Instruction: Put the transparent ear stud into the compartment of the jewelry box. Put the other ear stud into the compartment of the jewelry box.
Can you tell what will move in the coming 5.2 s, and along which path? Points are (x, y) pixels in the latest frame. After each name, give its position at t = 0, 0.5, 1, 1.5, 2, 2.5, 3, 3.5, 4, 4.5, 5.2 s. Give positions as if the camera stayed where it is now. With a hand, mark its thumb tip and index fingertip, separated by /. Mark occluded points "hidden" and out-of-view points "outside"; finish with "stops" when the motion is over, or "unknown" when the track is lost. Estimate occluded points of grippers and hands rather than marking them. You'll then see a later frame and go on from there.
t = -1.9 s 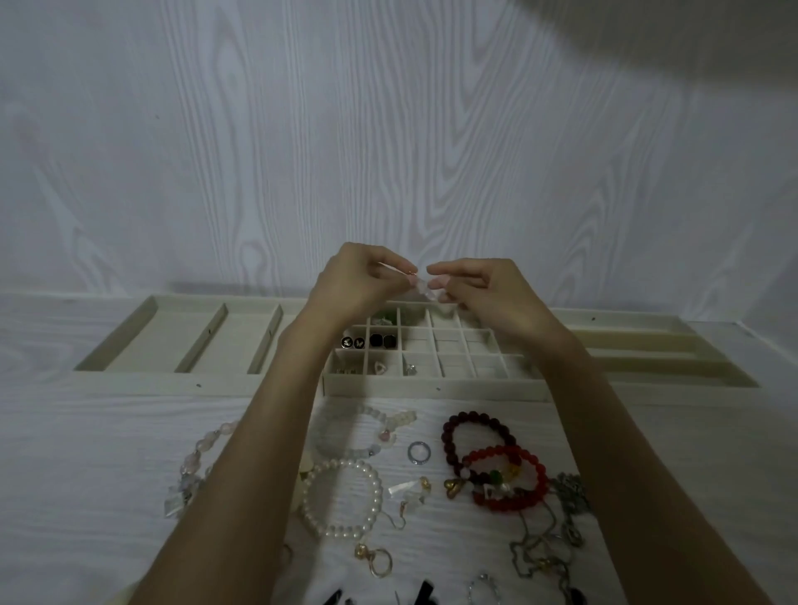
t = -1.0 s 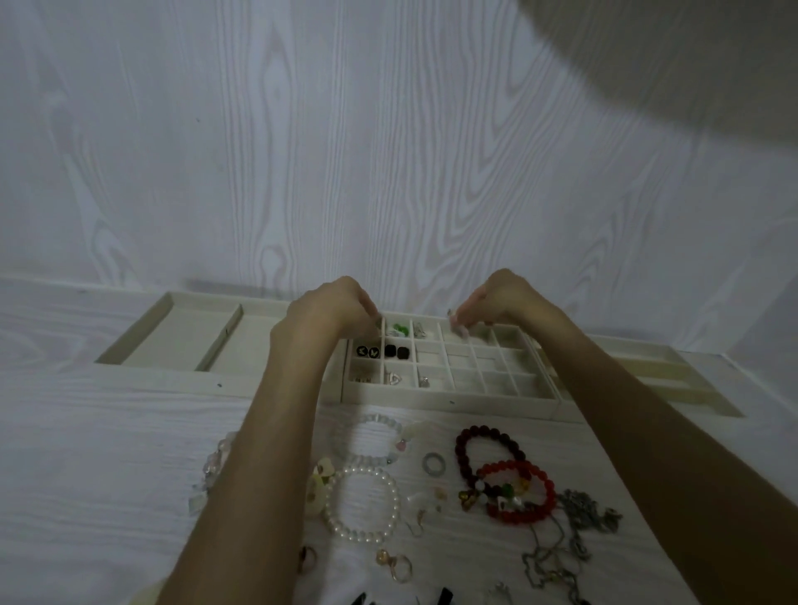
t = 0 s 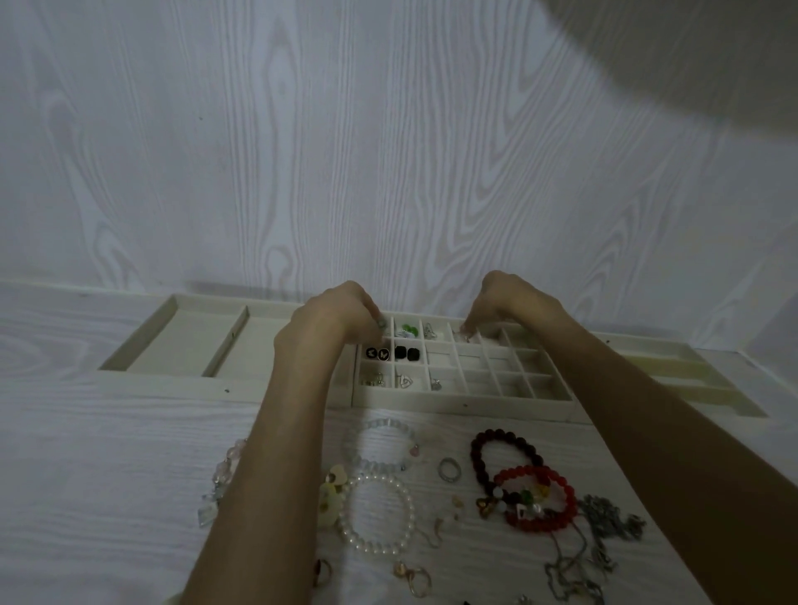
transparent drop earring with gold hook: (443, 513) (443, 513) (443, 513) (435, 516) (460, 417) (470, 303) (478, 294) (462, 315) (467, 320) (464, 336) (467, 336)
left hand: (381, 341)/(383, 320) (354, 342)/(362, 321) (380, 380)/(391, 370) (402, 487)/(428, 483) (449, 406)/(463, 388) (458, 293)/(467, 286) (467, 283)/(470, 277) (474, 309)/(461, 306) (476, 316)/(464, 313) (435, 317)/(456, 315) (443, 321)/(469, 327)
right hand: (461, 334)/(480, 304) (496, 309)/(494, 305) (515, 448)/(494, 444) (439, 506)/(429, 495) (460, 406)/(456, 391) (473, 285)/(462, 273) (481, 299)/(480, 286) (460, 314)/(467, 312) (469, 309)/(475, 329) (489, 312)/(478, 311) (498, 322)/(468, 323)

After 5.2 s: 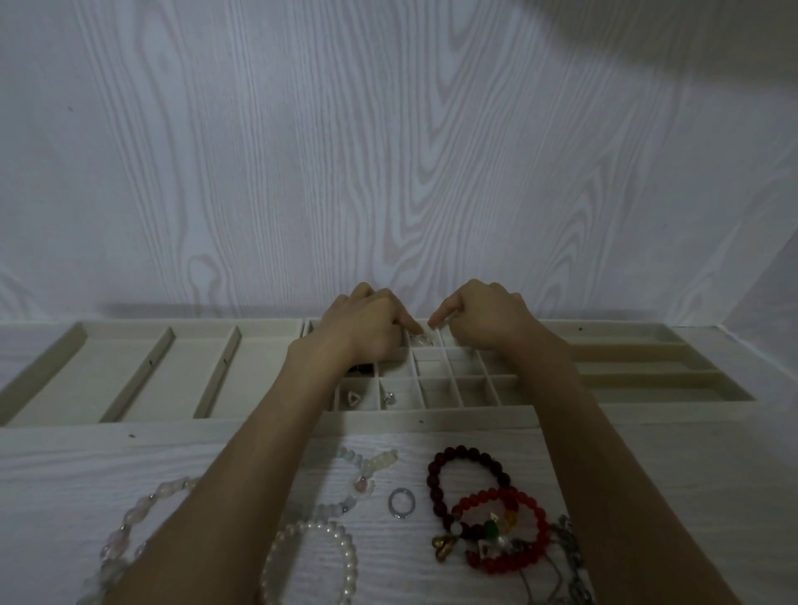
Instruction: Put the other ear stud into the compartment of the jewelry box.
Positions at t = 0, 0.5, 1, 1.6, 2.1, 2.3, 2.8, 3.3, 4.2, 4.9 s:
left hand: (396, 324)/(428, 326) (397, 314)/(426, 326) (395, 316)/(423, 327) (398, 315)/(430, 324) (365, 322)/(392, 321) (324, 390)/(357, 390) outside outside/(339, 595) (358, 604)/(363, 552) (360, 598)/(376, 559)
right hand: (456, 320)/(425, 323) (459, 320)/(419, 321) (462, 326)/(422, 336) (459, 317)/(423, 320) (431, 411)/(399, 416) (410, 461)/(377, 471) outside outside (378, 579)/(368, 604) (380, 539)/(357, 569)

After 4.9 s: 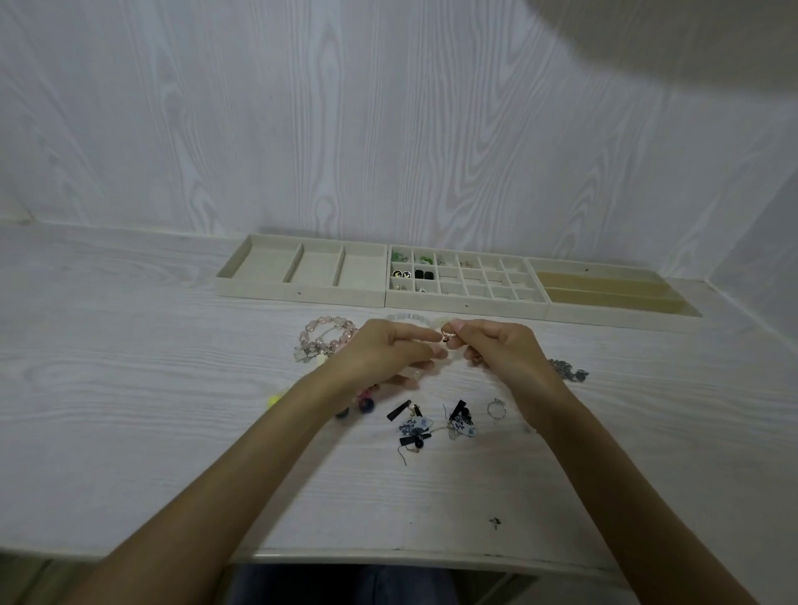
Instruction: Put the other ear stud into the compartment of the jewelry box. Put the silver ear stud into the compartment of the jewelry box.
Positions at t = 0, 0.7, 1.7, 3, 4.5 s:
gold hoop ear stud with dark red bead: (445, 338) (459, 270) (448, 280) stops
pearl ear stud: (537, 427) (537, 427) (537, 427) (537, 427) (531, 394)
left hand: (441, 344)/(447, 337) (458, 261)/(458, 257) (456, 276)/(454, 274) (491, 422)/(501, 396) (537, 403)/(528, 394)
right hand: (452, 319)/(441, 329) (462, 264)/(452, 271) (475, 254)/(474, 257) (564, 400)/(544, 392) (530, 383)/(523, 388)

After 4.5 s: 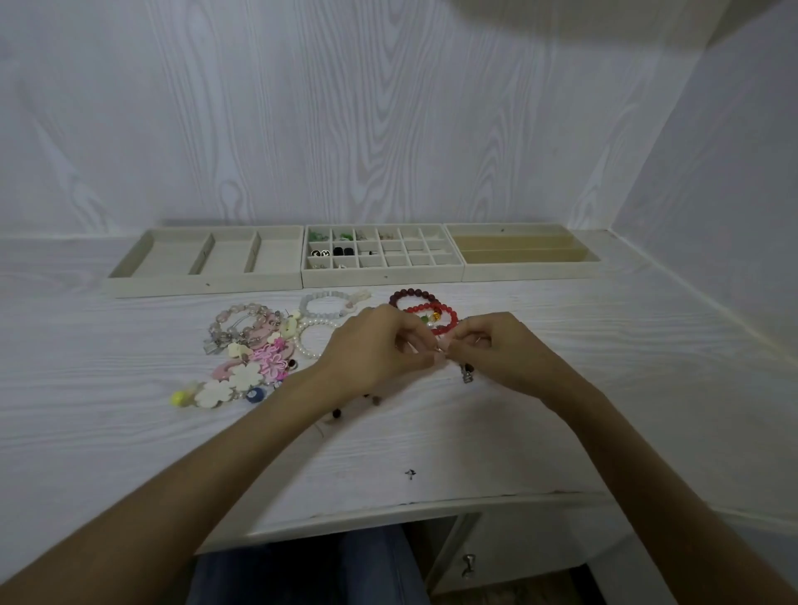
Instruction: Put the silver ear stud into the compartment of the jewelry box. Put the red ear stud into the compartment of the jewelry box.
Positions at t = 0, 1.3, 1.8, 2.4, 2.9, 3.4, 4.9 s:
pearl ear stud: (441, 351) (397, 256) (391, 265) stops
silver heart ear stud: (418, 325) (418, 325) (418, 325) (418, 325) hidden hidden (397, 290)
left hand: (446, 358)/(439, 351) (322, 260)/(318, 244) (319, 265)/(318, 246) (317, 263)/(316, 245) (343, 322)/(360, 312) (357, 332)/(391, 319) (398, 293)/(394, 289)
right hand: (438, 340)/(435, 346) (395, 250)/(397, 252) (386, 261)/(389, 260) (391, 243)/(396, 243) (422, 315)/(411, 306) (422, 310)/(418, 307) (401, 285)/(390, 281)

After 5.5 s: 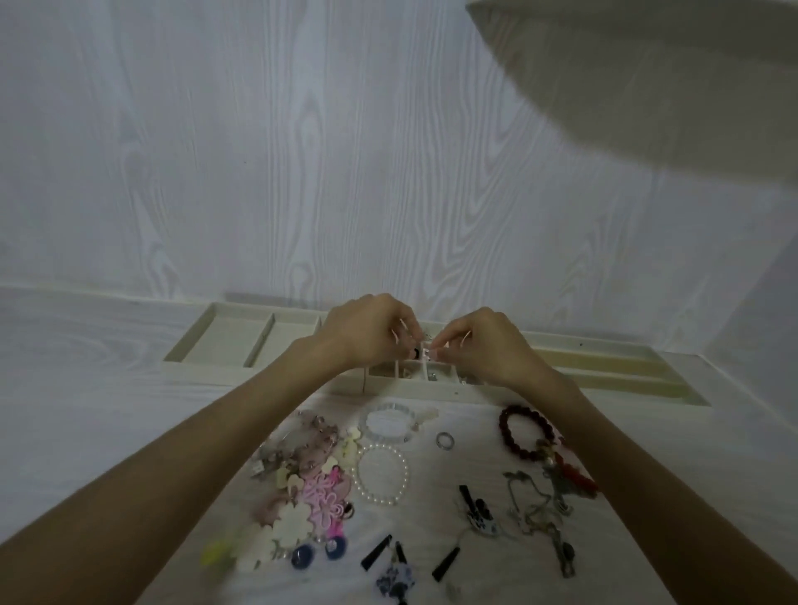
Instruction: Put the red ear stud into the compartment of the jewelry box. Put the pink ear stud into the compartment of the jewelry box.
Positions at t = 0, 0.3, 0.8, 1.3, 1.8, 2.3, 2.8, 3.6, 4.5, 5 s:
silver heart ear stud: (425, 349) (417, 367) (410, 372) stops
small pale crystal ear stud: (454, 589) (454, 589) (454, 589) (454, 589) (454, 589) (454, 589) (454, 589) (454, 589) (457, 514) (447, 468)
left hand: (414, 348)/(422, 343) (381, 336)/(403, 347) (380, 346)/(407, 363) (402, 358)/(415, 371) (401, 355)/(414, 370) (401, 357)/(414, 370) (392, 332)/(405, 344) (347, 501)/(372, 498) (456, 524)/(466, 492) (447, 470)/(457, 457)
right hand: (426, 352)/(425, 351) (422, 357)/(416, 363) (421, 352)/(420, 355) (438, 358)/(410, 371) (434, 354)/(410, 370) (436, 352)/(406, 371) (448, 338)/(414, 354) (452, 524)/(433, 517) (458, 520)/(444, 523) (448, 459)/(430, 468)

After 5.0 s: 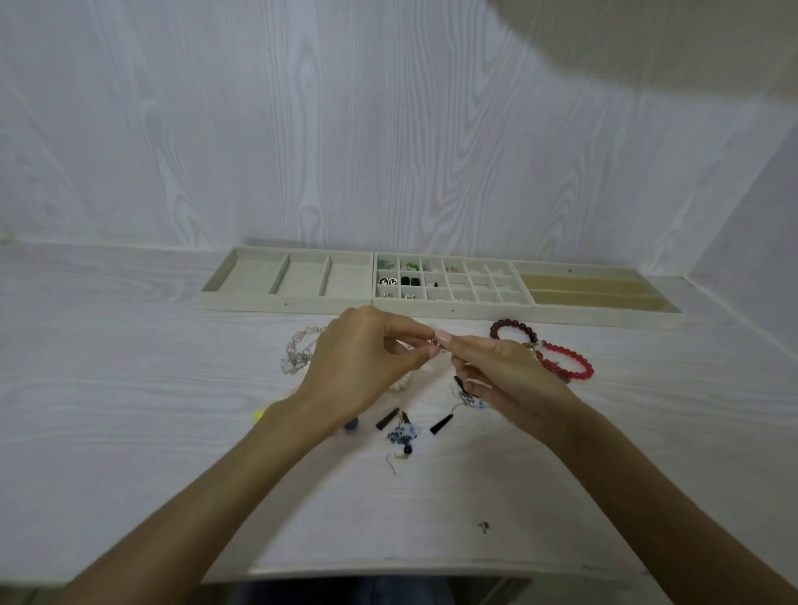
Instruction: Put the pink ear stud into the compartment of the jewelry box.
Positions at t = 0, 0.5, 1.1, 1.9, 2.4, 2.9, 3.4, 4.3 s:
small pale crystal ear stud: (438, 344) (441, 293) stops
left hand: (438, 346)/(446, 336) (448, 291)/(445, 292) (395, 293)/(396, 270) (423, 309)/(425, 275) (450, 326)/(436, 289) (446, 328)/(434, 290) (443, 323)/(435, 287) (344, 390)/(371, 383)
right hand: (438, 337)/(427, 354) (441, 292)/(439, 289) (434, 288)/(439, 289) (460, 270)/(440, 279) (456, 281)/(434, 285) (454, 285)/(432, 291) (459, 284)/(438, 287) (418, 410)/(399, 394)

